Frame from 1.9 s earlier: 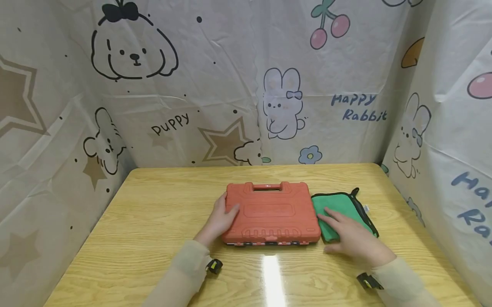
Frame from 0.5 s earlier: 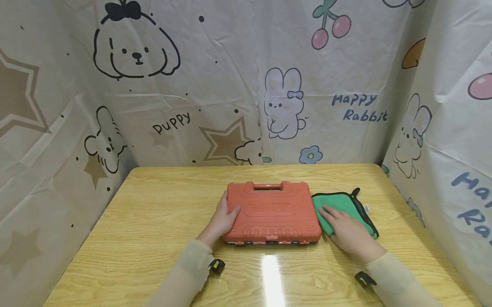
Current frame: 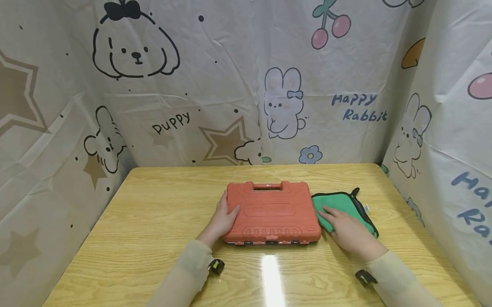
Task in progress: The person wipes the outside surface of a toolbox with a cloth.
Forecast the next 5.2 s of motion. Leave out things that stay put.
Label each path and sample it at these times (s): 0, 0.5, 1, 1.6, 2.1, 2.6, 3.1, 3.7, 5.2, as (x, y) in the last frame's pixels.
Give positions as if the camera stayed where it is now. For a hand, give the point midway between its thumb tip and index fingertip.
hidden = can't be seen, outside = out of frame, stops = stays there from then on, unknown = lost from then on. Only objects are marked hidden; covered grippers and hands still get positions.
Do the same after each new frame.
green cloth with black trim: (344, 213) (341, 211) (340, 209) (339, 208) (337, 199) (326, 193) (314, 183) (280, 177) (253, 187)
right hand: (317, 218) (317, 211) (324, 200) (328, 194) (328, 188) (322, 174) (303, 166) (269, 174) (228, 191)

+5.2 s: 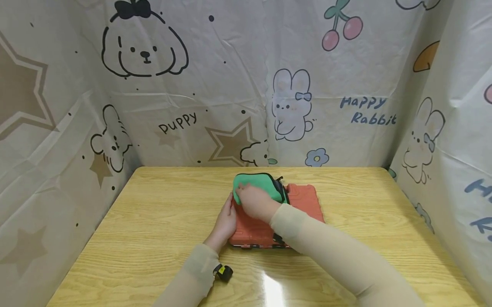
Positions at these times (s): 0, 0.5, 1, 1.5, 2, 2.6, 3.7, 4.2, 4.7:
green cloth with black trim: (259, 189) (258, 194) (261, 204) (264, 217) (268, 223) (267, 217) (266, 190) (267, 186) (268, 191)
right hand: (234, 192) (234, 199) (237, 214) (240, 230) (244, 239) (245, 229) (245, 195) (245, 187) (246, 194)

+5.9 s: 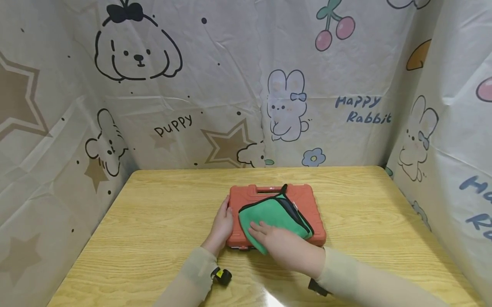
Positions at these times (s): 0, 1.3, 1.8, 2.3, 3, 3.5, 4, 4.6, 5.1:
green cloth with black trim: (274, 220) (278, 212) (278, 201) (281, 194) (283, 196) (287, 206) (288, 218) (291, 229) (296, 229)
right hand: (253, 233) (257, 221) (257, 207) (259, 199) (260, 201) (265, 215) (267, 229) (273, 242) (277, 240)

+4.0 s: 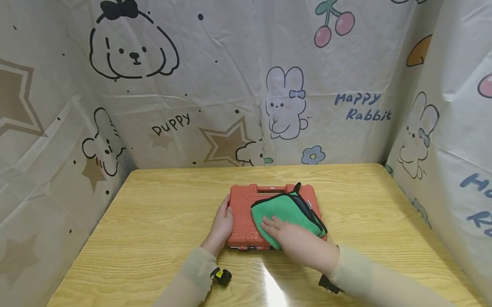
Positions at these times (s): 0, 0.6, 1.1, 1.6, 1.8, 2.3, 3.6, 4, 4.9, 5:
green cloth with black trim: (287, 217) (290, 228) (296, 228) (301, 216) (301, 211) (302, 197) (308, 211) (312, 221) (317, 229) (317, 228)
right hand: (266, 228) (272, 242) (276, 240) (278, 219) (278, 213) (278, 197) (287, 214) (291, 228) (297, 234) (296, 232)

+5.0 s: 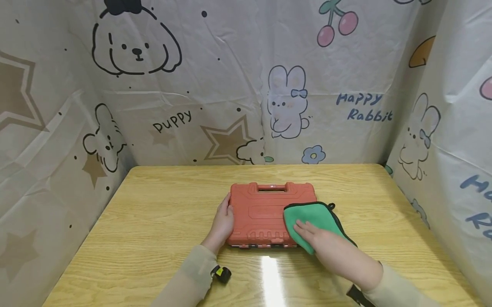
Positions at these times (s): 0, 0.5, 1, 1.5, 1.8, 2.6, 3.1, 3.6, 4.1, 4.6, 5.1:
green cloth with black trim: (317, 227) (312, 212) (312, 196) (313, 191) (314, 191) (318, 204) (324, 221) (329, 231) (329, 235) (336, 237) (340, 203)
right hand: (296, 231) (296, 214) (293, 193) (293, 182) (295, 184) (304, 207) (310, 225) (315, 237) (314, 238) (323, 225) (325, 179)

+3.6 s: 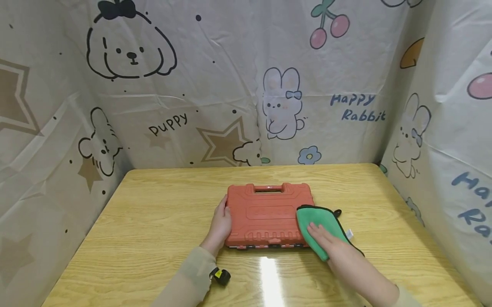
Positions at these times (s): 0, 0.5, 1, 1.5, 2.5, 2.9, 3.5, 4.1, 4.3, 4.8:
green cloth with black trim: (325, 230) (325, 234) (332, 236) (336, 202) (280, 168) (255, 176) (241, 182) (245, 184) (246, 184) (254, 183)
right hand: (311, 236) (310, 238) (319, 224) (320, 178) (266, 151) (241, 173) (231, 181) (238, 183) (241, 183) (250, 183)

